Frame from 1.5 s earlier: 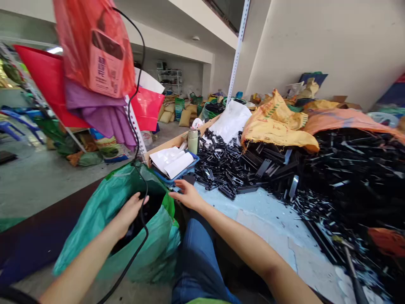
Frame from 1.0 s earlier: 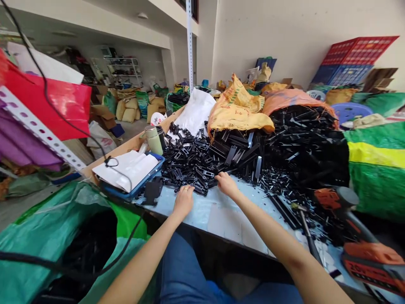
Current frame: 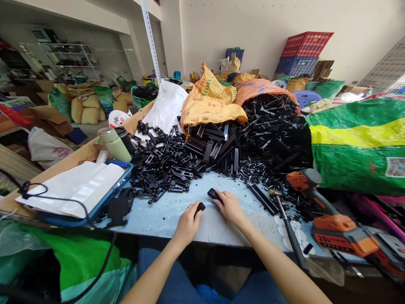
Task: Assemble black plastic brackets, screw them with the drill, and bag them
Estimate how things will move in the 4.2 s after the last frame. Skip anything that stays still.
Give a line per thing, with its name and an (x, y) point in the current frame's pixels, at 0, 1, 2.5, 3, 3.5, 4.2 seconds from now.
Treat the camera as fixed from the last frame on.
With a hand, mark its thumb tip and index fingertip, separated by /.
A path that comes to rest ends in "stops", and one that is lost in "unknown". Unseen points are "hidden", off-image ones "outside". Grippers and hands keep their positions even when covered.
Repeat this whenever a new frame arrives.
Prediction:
black plastic channel bracket: (215, 196) (220, 213) outside (314, 211) (227, 207) (225, 222)
black slotted link arm: (200, 208) (213, 208) hidden hidden hidden hidden
left hand: (201, 211)/(203, 202) (213, 210)/(215, 201) (235, 236)/(232, 224) (178, 186)/(182, 184) (195, 207)/(199, 203) (202, 201)/(205, 195)
right hand: (215, 200)/(215, 192) (220, 219)/(218, 200) outside (314, 205)/(310, 198) (216, 204)/(221, 203) (223, 202)/(216, 214)

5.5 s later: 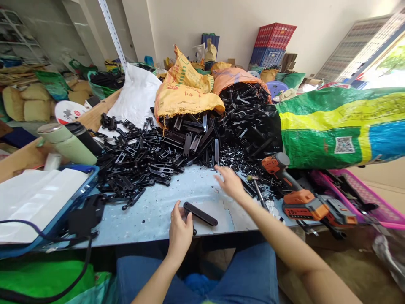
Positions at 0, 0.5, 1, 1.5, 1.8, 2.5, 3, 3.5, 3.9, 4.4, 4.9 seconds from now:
black plastic channel bracket: (201, 215) (197, 212) (205, 209) (188, 217) (187, 221) (198, 217) (205, 214) (205, 214) (206, 213) (211, 210) (218, 235)
black slotted link arm: (190, 226) (193, 230) (201, 226) (201, 226) (201, 226) (201, 226) (201, 226) (201, 226) (201, 226) hidden hidden
black forked plastic lever: hidden hidden (228, 212) (218, 221) (217, 218) (223, 214) (233, 217) (233, 217) (233, 217) (225, 216) (230, 224)
left hand: (190, 211)/(184, 199) (194, 216)/(198, 206) (195, 188)/(198, 188) (204, 211)/(207, 208) (213, 232)/(207, 210) (224, 201)/(222, 190) (219, 181)/(221, 180) (186, 213)/(188, 208) (191, 218)/(194, 211) (216, 218)/(211, 210) (204, 232)/(218, 212)
right hand: (217, 175)/(215, 166) (250, 147)/(249, 145) (228, 222)/(218, 207) (222, 226)/(225, 220) (218, 224)/(222, 219) (226, 219)/(227, 213) (247, 175)/(246, 175) (238, 176)/(236, 175) (222, 209)/(220, 209) (227, 219)/(232, 213) (217, 197)/(205, 187)

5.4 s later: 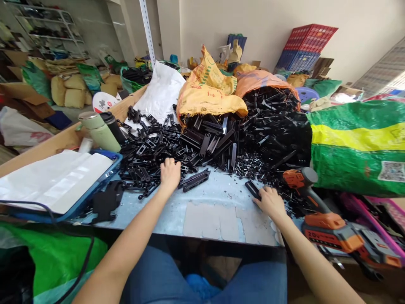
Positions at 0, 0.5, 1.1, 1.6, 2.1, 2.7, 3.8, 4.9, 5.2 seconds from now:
black plastic channel bracket: (196, 180) (196, 180) (196, 180) (196, 180) (196, 180) (196, 180) (196, 180) (203, 180) (209, 182)
black plastic channel bracket: (254, 190) (234, 195) (216, 206) (218, 209) (226, 216) (230, 215) (237, 211) (212, 210) (220, 212)
black slotted link arm: hidden (190, 192) (203, 219) (205, 218) (208, 211) (214, 220) (221, 207) (195, 222) hidden
left hand: (180, 169)/(182, 167) (194, 190)/(191, 193) (209, 222)/(206, 225) (203, 220)/(201, 227) (211, 213)/(209, 203) (218, 220)/(214, 208) (218, 213)/(221, 200) (195, 212)/(186, 203) (202, 217)/(207, 205)
right hand: (254, 197)/(260, 196) (230, 204)/(231, 188) (212, 215)/(209, 214) (214, 218)/(211, 204) (222, 202)/(216, 195) (218, 208)/(220, 203) (229, 213)/(222, 196) (208, 184)/(209, 178) (266, 150)/(273, 145)

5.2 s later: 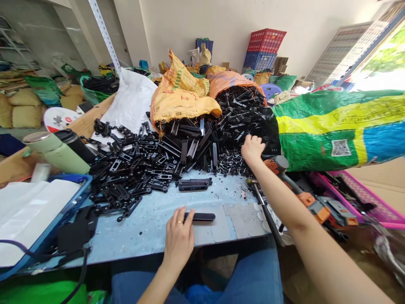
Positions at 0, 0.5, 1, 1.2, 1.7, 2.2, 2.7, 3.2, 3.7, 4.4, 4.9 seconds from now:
black plastic channel bracket: (200, 217) (203, 220) (197, 220) (201, 219) (200, 222) (221, 223) (221, 223) (205, 227) (204, 230) (217, 253) (199, 214)
black forked plastic lever: hidden hidden (222, 232) (220, 226) (217, 224) (231, 229) (233, 232) (233, 232) (233, 232) (237, 247) hidden
left hand: (190, 224)/(193, 209) (188, 220)/(197, 210) (203, 219)/(206, 210) (208, 223)/(208, 212) (211, 232)/(205, 220) (229, 176)/(232, 176) (185, 208)/(182, 204) (185, 222)/(188, 216) (184, 227)/(190, 217) (214, 230)/(209, 236) (211, 225)/(207, 203)
right hand: (243, 144)/(248, 139) (251, 148)/(260, 132) (224, 234)/(226, 226) (219, 230)/(222, 224) (216, 229)/(219, 222) (231, 222)/(231, 217) (237, 175)/(236, 173) (228, 195)/(223, 191) (224, 220)/(222, 225) (236, 228)/(239, 235) (198, 174)/(200, 166)

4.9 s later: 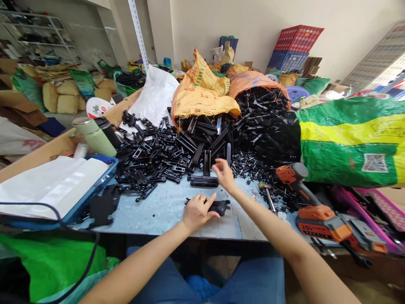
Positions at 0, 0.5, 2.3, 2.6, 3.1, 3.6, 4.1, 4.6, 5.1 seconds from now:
black plastic channel bracket: (211, 206) (204, 187) stops
black plastic channel bracket: hidden (213, 168) (220, 210) (220, 206) (214, 205) (216, 202) (206, 213) (205, 213) (194, 215)
black slotted link arm: hidden hidden (206, 201) (204, 202) (207, 200) (212, 193) (206, 213) (201, 230) hidden
black forked plastic lever: hidden hidden hidden hidden hidden hidden hidden (255, 139) (228, 221)
left hand: (220, 220)/(217, 199) (163, 186)/(158, 184) (205, 199)/(207, 190) (204, 203)/(209, 193) (207, 203)/(208, 190) (208, 194)/(214, 185) (202, 209)/(205, 195) (208, 212)/(210, 201) (216, 202)/(216, 198)
right hand: (211, 170)/(214, 163) (212, 163)/(217, 151) (222, 200)/(218, 188) (216, 205)/(212, 189) (215, 207)/(215, 187) (214, 206)/(219, 186) (245, 150)/(244, 146) (258, 142)/(255, 143) (236, 227)/(222, 221)

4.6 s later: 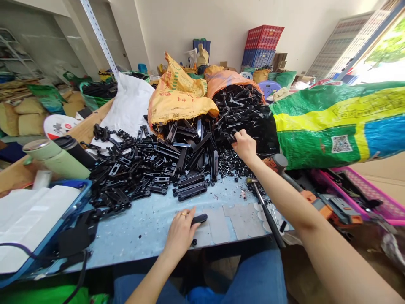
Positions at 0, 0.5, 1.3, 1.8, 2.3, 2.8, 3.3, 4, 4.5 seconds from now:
black plastic channel bracket: (197, 220) (186, 225) (185, 229) (191, 223) (205, 226) (205, 226) (204, 225) (198, 228) (211, 226)
black forked plastic lever: (233, 138) (214, 231) (213, 231) (227, 228) (231, 234) stops
left hand: (197, 220)/(198, 208) (202, 210)/(203, 205) (209, 236)/(205, 222) (226, 222)/(220, 203) (224, 185)/(226, 183) (180, 227)/(183, 221) (185, 232)/(192, 224) (192, 243)/(188, 252) (197, 242)/(193, 250)
right hand: (237, 140)/(235, 142) (224, 234)/(211, 229) (220, 232)/(221, 228) (227, 233)/(226, 226) (240, 184)/(241, 179) (227, 204)/(225, 202) (221, 225)/(218, 227) (190, 238)/(182, 219) (166, 221)/(166, 218)

